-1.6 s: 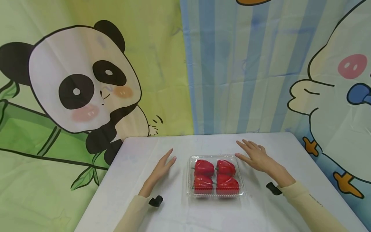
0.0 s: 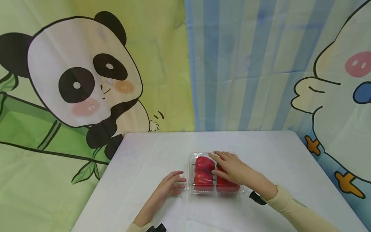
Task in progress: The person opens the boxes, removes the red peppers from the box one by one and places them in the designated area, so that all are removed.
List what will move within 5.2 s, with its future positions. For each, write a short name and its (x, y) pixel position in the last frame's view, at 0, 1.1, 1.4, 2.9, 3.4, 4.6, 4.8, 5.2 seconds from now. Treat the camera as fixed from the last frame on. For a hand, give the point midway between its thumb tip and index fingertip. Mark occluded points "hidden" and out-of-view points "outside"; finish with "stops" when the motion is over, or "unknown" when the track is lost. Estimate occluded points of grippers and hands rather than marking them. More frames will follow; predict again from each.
left hand: (180, 175) (184, 188) (185, 190) (187, 192) (187, 192) stops
right hand: (210, 165) (186, 191) stops

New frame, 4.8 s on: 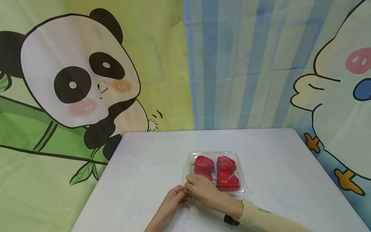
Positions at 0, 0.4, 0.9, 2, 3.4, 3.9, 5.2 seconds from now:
clear plastic clamshell box: (215, 173) (215, 172) (216, 172) (215, 170) (217, 168) (216, 165) (215, 164)
left hand: (187, 193) (187, 195) (188, 192) (187, 173) (189, 163) stops
right hand: (187, 193) (186, 193) (185, 194) (206, 190) (240, 157) (242, 146) (233, 150)

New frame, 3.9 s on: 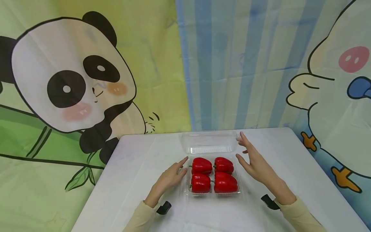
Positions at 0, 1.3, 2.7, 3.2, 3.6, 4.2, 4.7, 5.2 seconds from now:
right hand: (238, 147) (230, 151) (230, 152) (229, 153) (226, 153) (221, 156) (216, 159) (211, 161)

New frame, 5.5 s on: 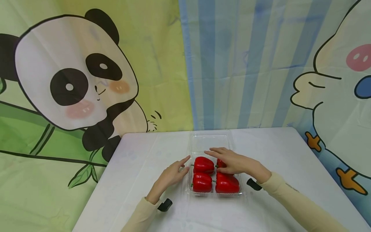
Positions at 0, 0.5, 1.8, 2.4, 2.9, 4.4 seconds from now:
right hand: (210, 163) (207, 165) (202, 168) stops

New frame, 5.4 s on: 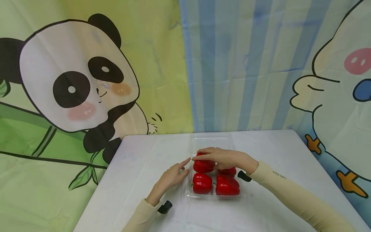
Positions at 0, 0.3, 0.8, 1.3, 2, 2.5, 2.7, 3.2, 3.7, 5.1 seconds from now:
red bell pepper: (204, 163) (205, 162) (206, 160) (208, 159) (213, 157) (218, 154) (221, 154) (226, 153) (232, 152) (245, 151)
right hand: (204, 165) (204, 164) (205, 164) (207, 162) (212, 158) (217, 155) (220, 155) (226, 153) (231, 153) (245, 151)

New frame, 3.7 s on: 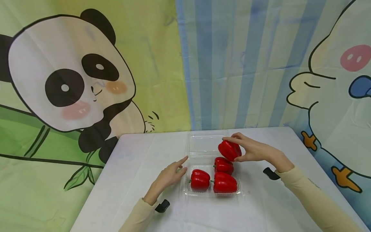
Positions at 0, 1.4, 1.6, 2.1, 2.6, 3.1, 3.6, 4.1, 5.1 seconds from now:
red bell pepper: (230, 150) (242, 149) (244, 149) (245, 150) stops
right hand: (228, 151) (242, 149) (243, 149) stops

